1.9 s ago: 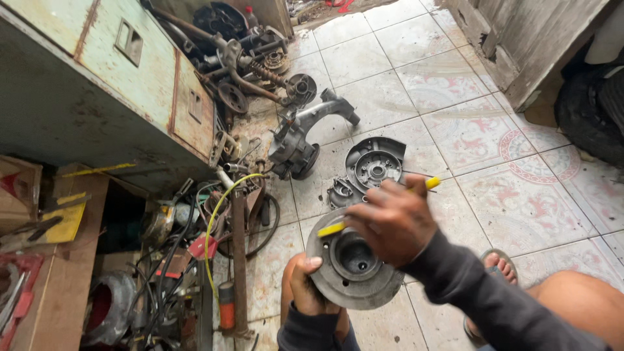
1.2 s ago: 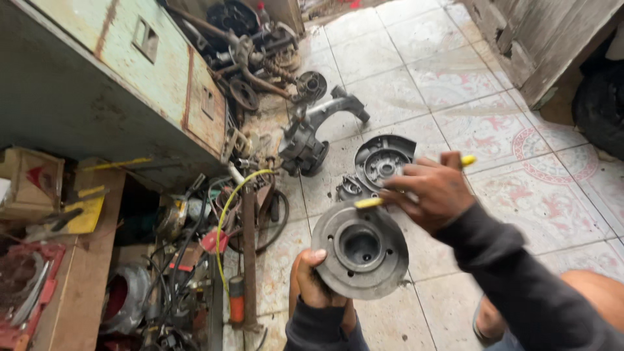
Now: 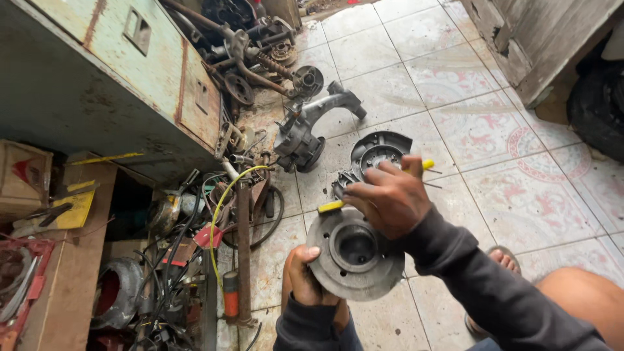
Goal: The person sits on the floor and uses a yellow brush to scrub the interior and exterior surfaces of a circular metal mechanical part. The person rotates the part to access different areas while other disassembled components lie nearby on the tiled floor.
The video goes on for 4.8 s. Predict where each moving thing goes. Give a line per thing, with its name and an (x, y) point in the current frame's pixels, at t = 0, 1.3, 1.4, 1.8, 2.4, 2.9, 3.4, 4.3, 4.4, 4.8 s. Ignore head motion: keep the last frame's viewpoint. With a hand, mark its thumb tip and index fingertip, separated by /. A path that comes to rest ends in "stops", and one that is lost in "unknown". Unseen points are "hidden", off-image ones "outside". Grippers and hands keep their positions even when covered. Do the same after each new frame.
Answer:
round finned metal flywheel: (355, 251) (346, 247) (345, 246) (338, 252) (351, 256) (353, 255) (354, 255) (356, 261) (358, 253) (358, 260)
yellow brush: (376, 186) (389, 188) (399, 187) (422, 191) (380, 185) (411, 177) (391, 177) (364, 202) (382, 183) (366, 205)
left hand: (314, 249)/(332, 236) (306, 246)/(329, 223) (304, 246)/(328, 219) (295, 246)/(321, 217) (309, 249)/(332, 238) (312, 249)/(341, 236) (301, 243)/(327, 231) (299, 244)/(335, 231) (302, 242)/(335, 224) (301, 245)/(334, 229)
right hand: (340, 197)/(350, 198) (352, 197)/(357, 196) (367, 200)/(370, 196) (393, 215)/(391, 211) (347, 201)/(350, 198) (374, 191)/(381, 190) (360, 190)/(365, 189) (331, 215)/(335, 216) (344, 202)/(351, 202) (340, 215)/(343, 221)

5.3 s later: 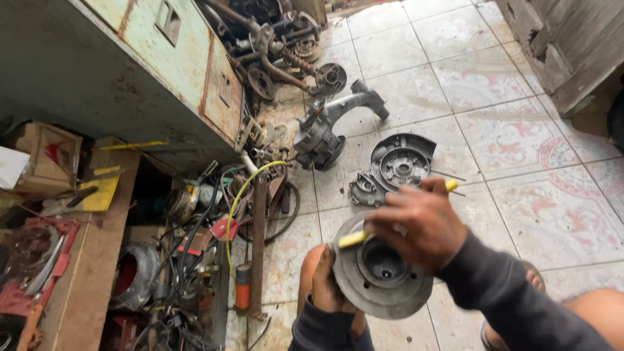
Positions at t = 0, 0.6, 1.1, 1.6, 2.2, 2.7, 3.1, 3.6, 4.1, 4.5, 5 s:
round finned metal flywheel: (383, 265) (381, 259) (377, 262) (378, 261) (389, 265) (376, 248) (377, 246) (371, 243) (375, 244) (376, 246) (371, 244)
yellow brush: (398, 213) (417, 188) (407, 196) (418, 193) (414, 199) (439, 205) (466, 200) (468, 191) (472, 200) (438, 223) (439, 218)
left hand: (330, 246)/(361, 232) (326, 243)/(354, 227) (322, 245)/(353, 230) (328, 242)/(357, 230) (341, 239)/(368, 227) (343, 243)/(357, 218) (351, 247)/(349, 214) (367, 256)/(334, 214) (378, 252)/(339, 215) (369, 255)/(340, 218) (370, 257)/(338, 214)
right hand: (367, 229)/(366, 224) (383, 202)/(388, 198) (377, 213)/(378, 207) (387, 213)/(391, 208) (389, 220)/(387, 216) (402, 217)/(406, 222) (419, 212)/(425, 209) (430, 198)/(444, 203) (436, 207)/(450, 211) (411, 229)/(415, 233) (409, 224)/(412, 224)

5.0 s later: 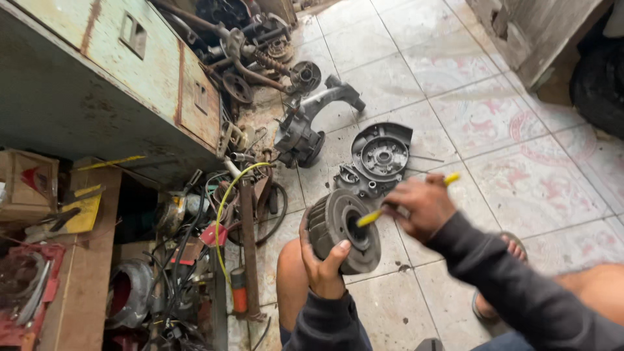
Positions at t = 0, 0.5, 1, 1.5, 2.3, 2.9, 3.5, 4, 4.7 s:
yellow brush: (409, 200) (411, 194) (411, 189) (412, 193) (419, 180) (398, 214) (402, 198) (413, 181) (402, 203)
left hand: (343, 244)/(312, 207) (338, 245)/(308, 214) (329, 238)/(330, 208) (342, 251)/(306, 212) (334, 245)/(315, 209) (329, 253)/(316, 215) (341, 250)/(307, 214) (327, 242)/(315, 210) (336, 246)/(308, 212)
right hand: (382, 209)/(385, 208) (389, 203)/(387, 204) (382, 197)/(391, 201) (387, 204)/(388, 205) (389, 181)/(403, 195) (363, 227)/(384, 230) (380, 203)/(391, 212) (383, 185)/(397, 195) (373, 214)/(381, 210)

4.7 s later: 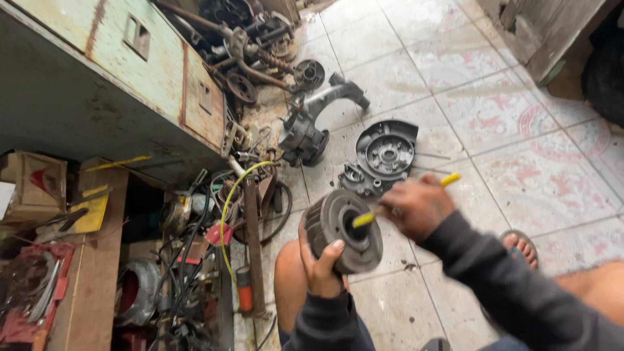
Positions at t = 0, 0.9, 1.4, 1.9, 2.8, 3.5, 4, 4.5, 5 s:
round finned metal flywheel: (344, 232) (347, 234) (353, 235) (345, 238) (334, 230) (329, 227) (333, 226) (334, 227) (337, 229)
yellow brush: (406, 200) (413, 199) (408, 197) (414, 203) (418, 189) (405, 204) (414, 192) (416, 189) (409, 188)
left hand: (338, 243)/(310, 208) (334, 246)/(316, 209) (328, 237)/(325, 208) (336, 252)/(314, 211) (344, 246)/(304, 211) (334, 245)/(297, 210) (340, 239)/(301, 210) (338, 237)/(300, 211) (338, 237)/(306, 208)
right hand: (376, 210)/(384, 207) (380, 206)/(386, 210) (380, 204)/(390, 217) (382, 215)/(386, 210) (388, 191)/(400, 204) (379, 207)/(380, 204) (379, 197)/(392, 203) (387, 192)/(394, 199) (379, 195)/(383, 200)

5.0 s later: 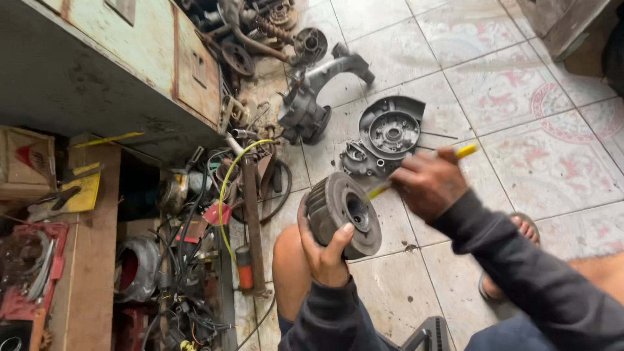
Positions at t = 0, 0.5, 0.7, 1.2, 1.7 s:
round finned metal flywheel: (344, 215) (345, 214) (349, 218) (349, 218) (364, 240)
yellow brush: (422, 172) (418, 169) (418, 174) (434, 165) (435, 203)
left hand: (346, 225)/(311, 193) (341, 222)/(311, 189) (335, 225)/(316, 194) (336, 221)/(317, 192) (314, 228)/(337, 220)
right hand: (390, 179)/(394, 184) (379, 180)/(393, 183) (382, 182)/(395, 188) (406, 166)/(406, 179) (427, 196)/(411, 193)

